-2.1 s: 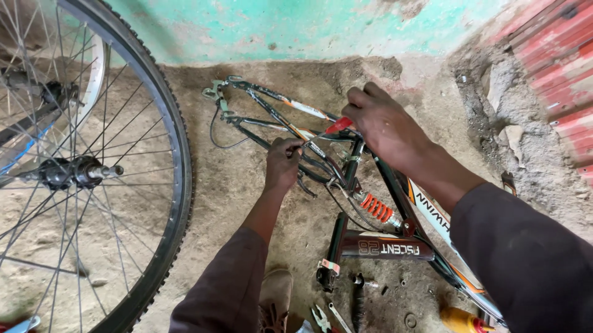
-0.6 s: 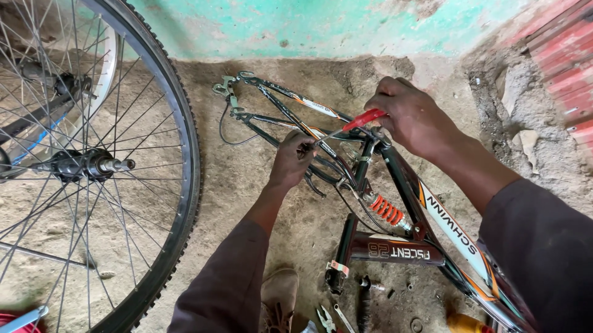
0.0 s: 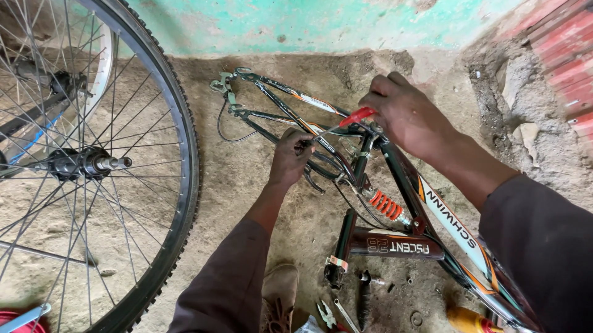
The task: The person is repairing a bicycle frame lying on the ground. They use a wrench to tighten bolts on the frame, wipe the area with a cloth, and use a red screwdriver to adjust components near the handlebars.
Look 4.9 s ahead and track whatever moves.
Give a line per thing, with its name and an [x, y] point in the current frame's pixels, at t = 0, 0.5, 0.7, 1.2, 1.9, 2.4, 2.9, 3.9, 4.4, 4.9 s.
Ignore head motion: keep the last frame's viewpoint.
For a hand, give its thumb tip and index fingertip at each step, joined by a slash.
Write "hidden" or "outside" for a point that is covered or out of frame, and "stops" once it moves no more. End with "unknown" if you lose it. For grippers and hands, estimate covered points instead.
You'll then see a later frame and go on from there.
red-handled screwdriver: [347, 121] [342, 126] [345, 125] [351, 121] [350, 125] [348, 125] [345, 124] outside outside [430, 315]
black Schwinn bicycle frame: [410, 201] [411, 203] [409, 201] [410, 200] [411, 200] [412, 201] [410, 203] [418, 203] [418, 203] [406, 229]
left hand: [313, 145]/[313, 137] [315, 148]/[313, 138] [314, 147]/[312, 136] [313, 145]/[313, 135] [314, 147]/[312, 136] [315, 149]/[314, 137] [312, 148]/[311, 137] [351, 240]/[352, 230] outside [420, 311]/[405, 314]
right hand: [373, 117]/[367, 108] [357, 116]/[364, 120] [359, 114]/[367, 122] [372, 122]/[367, 115] [372, 124]/[365, 117] [369, 124]/[361, 115] [375, 115]/[367, 112] outside outside outside

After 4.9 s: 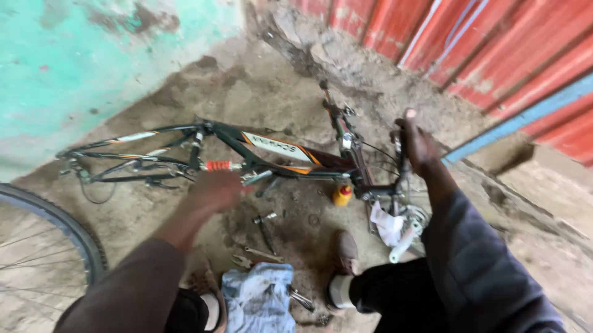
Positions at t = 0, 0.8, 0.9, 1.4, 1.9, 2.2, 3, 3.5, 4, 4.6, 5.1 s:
red-handled screwdriver: [243, 188] [279, 205] [277, 205] [271, 203] [265, 177] [260, 137] [275, 107] [279, 112] [283, 119] [281, 122] [282, 128]
black Schwinn bicycle frame: [259, 157] [262, 161] [261, 160] [253, 161] [233, 159] [233, 159] [258, 165] [247, 171] [241, 169] [243, 165] [236, 162]
left hand: [234, 190]/[227, 197] [256, 206]/[256, 207] [254, 205]/[255, 206] [246, 211]/[249, 209] [254, 186]/[248, 189] [226, 125]/[241, 132] [204, 199]/[205, 193] [173, 180]/[175, 182] [157, 181]/[167, 180] [161, 176]/[171, 176] [181, 180]/[178, 183]
right hand: [406, 110]/[402, 119] [440, 116]/[410, 130] [440, 115]/[409, 122] [404, 130]/[393, 136] [329, 172]/[332, 137] [269, 151]/[274, 145] [265, 119]/[278, 122] [273, 122]/[285, 125] [281, 126]/[291, 130] [281, 127]/[289, 129] [286, 135]/[289, 131]

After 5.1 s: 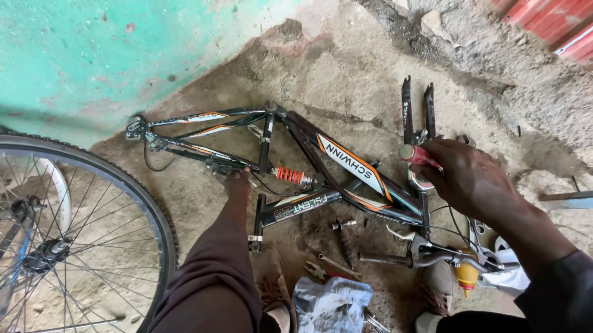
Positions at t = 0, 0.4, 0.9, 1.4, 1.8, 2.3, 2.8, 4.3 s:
red-handled screwdriver: [416, 155] [413, 158] [468, 135] [507, 262] [477, 249] [498, 239] outside outside
black Schwinn bicycle frame: [322, 170] [322, 170] [328, 172] [347, 164] [379, 152] [398, 159] [577, 265] [506, 217]
white cloth: [507, 271] [507, 271] [507, 271] [507, 271] [507, 271] [557, 276] outside outside
left hand: [246, 170]/[243, 172] [243, 168]/[250, 173] [242, 166]/[228, 169] [281, 204]/[276, 188] [282, 209]/[278, 188] [282, 205]/[280, 187] [302, 183]/[289, 168] [294, 116]/[292, 125]
right hand: [423, 169]/[426, 160] [421, 172]/[424, 162] [458, 150]/[462, 139] [503, 269]/[500, 247] [459, 263]/[466, 251] [484, 255]/[486, 247] outside outside

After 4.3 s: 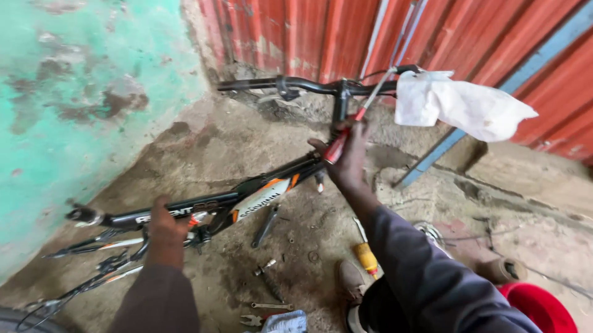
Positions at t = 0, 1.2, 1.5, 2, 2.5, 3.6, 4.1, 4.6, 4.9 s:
red-handled screwdriver: [355, 120] [376, 94] [370, 94] [379, 95] [373, 105] [220, 189] [248, 178] [252, 183] [255, 181]
black Schwinn bicycle frame: [236, 202] [245, 194] [242, 196] [256, 192] [224, 214] [216, 218] [243, 200] [235, 211] [229, 211]
white cloth: [461, 105] [490, 161] [492, 116] hidden hidden hidden hidden hidden hidden
left hand: [162, 195]/[168, 202] [190, 181]/[194, 189] [192, 188]/[200, 199] [119, 219]/[113, 208] [139, 193]/[126, 172] [138, 191]/[123, 176] [141, 234]/[135, 226] [146, 276]/[140, 258] [145, 259]/[140, 241]
right hand: [312, 141]/[340, 129] [365, 83]/[380, 94] [363, 89]/[369, 90] [369, 95]/[384, 84] [353, 106]/[366, 98] [231, 213]/[219, 208] [247, 196]/[245, 179] [250, 198]/[249, 183] [251, 199]/[248, 184]

